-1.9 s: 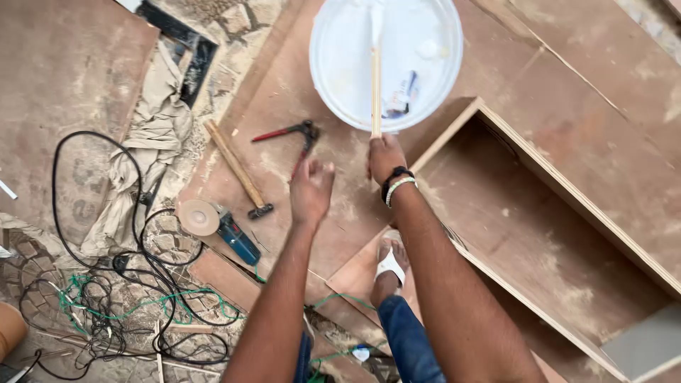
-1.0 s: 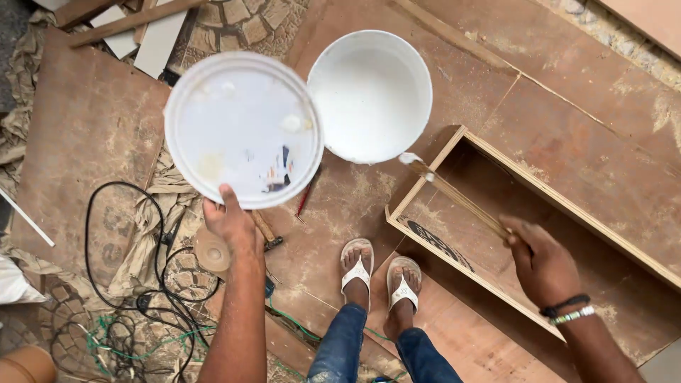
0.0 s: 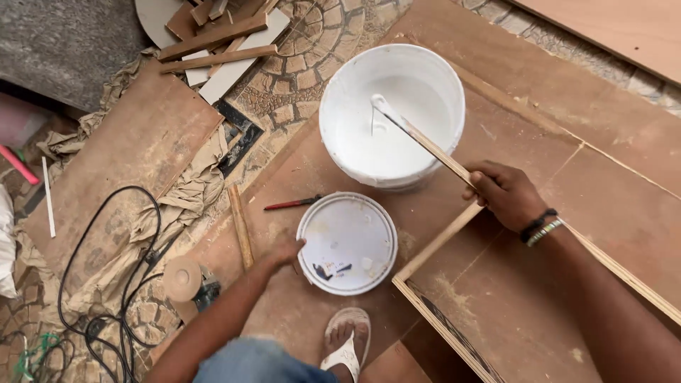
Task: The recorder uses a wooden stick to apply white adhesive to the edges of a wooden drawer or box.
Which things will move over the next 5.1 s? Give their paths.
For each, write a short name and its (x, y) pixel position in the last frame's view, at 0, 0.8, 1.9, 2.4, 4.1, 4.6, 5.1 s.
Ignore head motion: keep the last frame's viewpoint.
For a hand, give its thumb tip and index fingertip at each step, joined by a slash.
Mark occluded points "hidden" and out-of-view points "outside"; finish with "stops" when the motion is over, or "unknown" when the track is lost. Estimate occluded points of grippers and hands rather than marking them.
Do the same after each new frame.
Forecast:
wooden glue stick: (438, 153) (494, 271) (491, 274) (521, 254) (468, 134) (422, 136) (492, 187)
white round bucket lid: (347, 244) (348, 221) stops
left hand: (305, 241)/(297, 238) (353, 51)/(338, 52) (341, 81)/(330, 83) (365, 73)/(346, 67) outside outside unknown
right hand: (474, 173)/(462, 171) (521, 289)/(511, 292) (513, 295)/(514, 294) (533, 277)/(536, 266) (482, 134)/(476, 136) (435, 130)/(433, 134) (511, 200)/(501, 190)

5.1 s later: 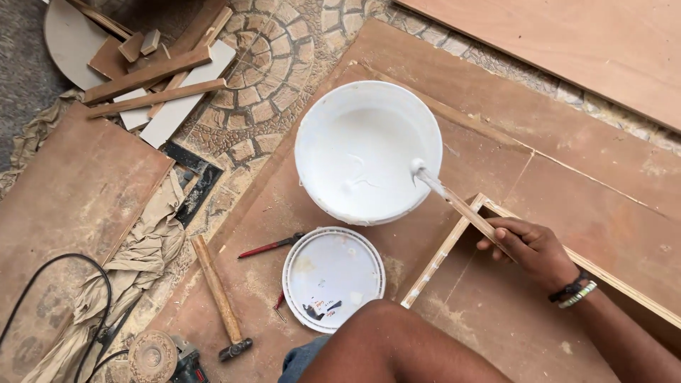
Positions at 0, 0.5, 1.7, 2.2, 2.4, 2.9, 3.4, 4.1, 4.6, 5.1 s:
wooden glue stick: (476, 219) (539, 243) (606, 297) (657, 331) (671, 343) (604, 304) (519, 250) (671, 348) outside outside
right hand: (496, 231)/(484, 221) (560, 257)/(540, 248) (622, 319)/(614, 305) (664, 358)/(663, 343) (679, 370)/(680, 355) (613, 327)/(611, 315) (535, 270)/(527, 258) (676, 374)/(674, 359) outside outside

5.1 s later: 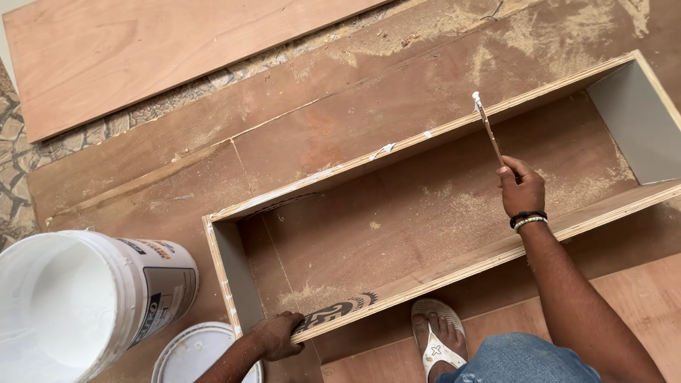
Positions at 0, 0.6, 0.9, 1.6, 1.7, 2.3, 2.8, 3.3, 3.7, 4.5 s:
wooden glue stick: (495, 145) (476, 160) (482, 152) (543, 144) (546, 149) (599, 125) (584, 135) (594, 114) (489, 152) (402, 183)
left hand: (301, 347)/(300, 325) (320, 343)/(315, 303) (334, 333)/(318, 306) (368, 341)/(357, 297) (404, 338)/(392, 288) (439, 305)/(430, 277) (435, 305)/(426, 277) (423, 302)/(423, 279) (419, 297)/(422, 274) (423, 299)/(417, 277)
right hand: (503, 169)/(502, 158) (488, 182)/(487, 168) (492, 173)/(493, 162) (549, 167)/(555, 156) (553, 169)/(559, 158) (603, 146)/(603, 140) (594, 156)/(590, 149) (593, 141)/(599, 123) (491, 176)/(492, 152) (410, 205)/(408, 180)

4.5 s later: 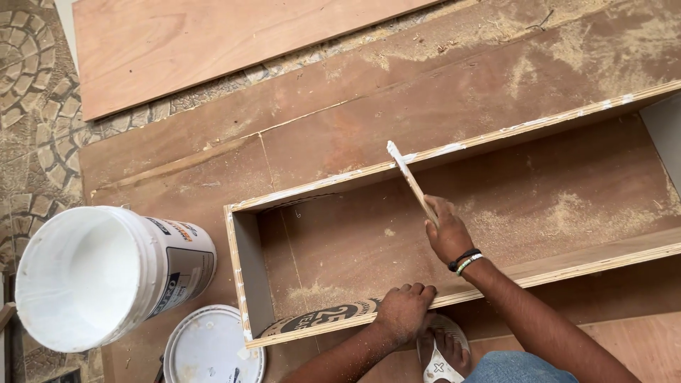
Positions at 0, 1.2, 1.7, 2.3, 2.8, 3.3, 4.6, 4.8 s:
wooden glue stick: (419, 196) (232, 211) (119, 272) (165, 257) (538, 177) (551, 178) outside outside
left hand: (430, 320)/(427, 295) (432, 323)/(432, 311) unknown
right hand: (426, 220)/(426, 193) (253, 221)/(237, 196) (116, 277)/(116, 273) (181, 267)/(180, 259) (553, 199)/(546, 187) (567, 194)/(562, 186) outside outside

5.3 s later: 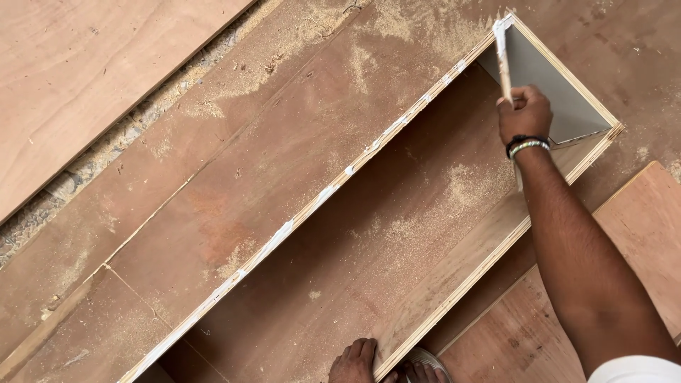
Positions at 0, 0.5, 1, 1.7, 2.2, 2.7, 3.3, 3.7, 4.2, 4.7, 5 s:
wooden glue stick: (507, 87) (449, 161) (371, 214) (317, 259) (323, 253) (271, 286) (182, 376) outside outside outside outside
left hand: (397, 374)/(370, 342) (395, 375)/(370, 341) (378, 372)/(360, 343) (371, 368)/(356, 344) (376, 369)/(357, 343) outside/(346, 344) outside outside outside outside outside
right hand: (500, 102)/(509, 97) (450, 170)/(457, 161) (375, 225)/(377, 211) (321, 267)/(322, 254) (321, 267)/(323, 253) (277, 303)/(278, 286) outside/(190, 368) outside outside outside outside

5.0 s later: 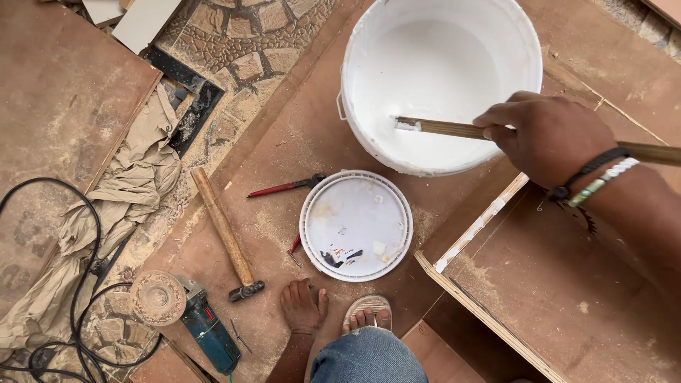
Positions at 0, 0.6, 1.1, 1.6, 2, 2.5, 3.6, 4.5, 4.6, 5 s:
wooden glue stick: (516, 136) (509, 175) (527, 282) (521, 289) (541, 306) (592, 343) outside outside outside outside
left hand: (323, 288)/(307, 279) (321, 284)/(306, 276) (322, 284)/(306, 277) (328, 256)/(309, 242) (404, 244)/(390, 221) (408, 222)/(396, 203) (434, 206)/(434, 192) (508, 184)/(508, 175) (522, 192)/(512, 188) (534, 316)/(531, 291)
right hand: (496, 129)/(489, 123) (523, 185)/(504, 167) (541, 289)/(523, 274) (514, 295)/(499, 279) (529, 315)/(516, 297) (577, 348)/(566, 327) outside outside outside outside

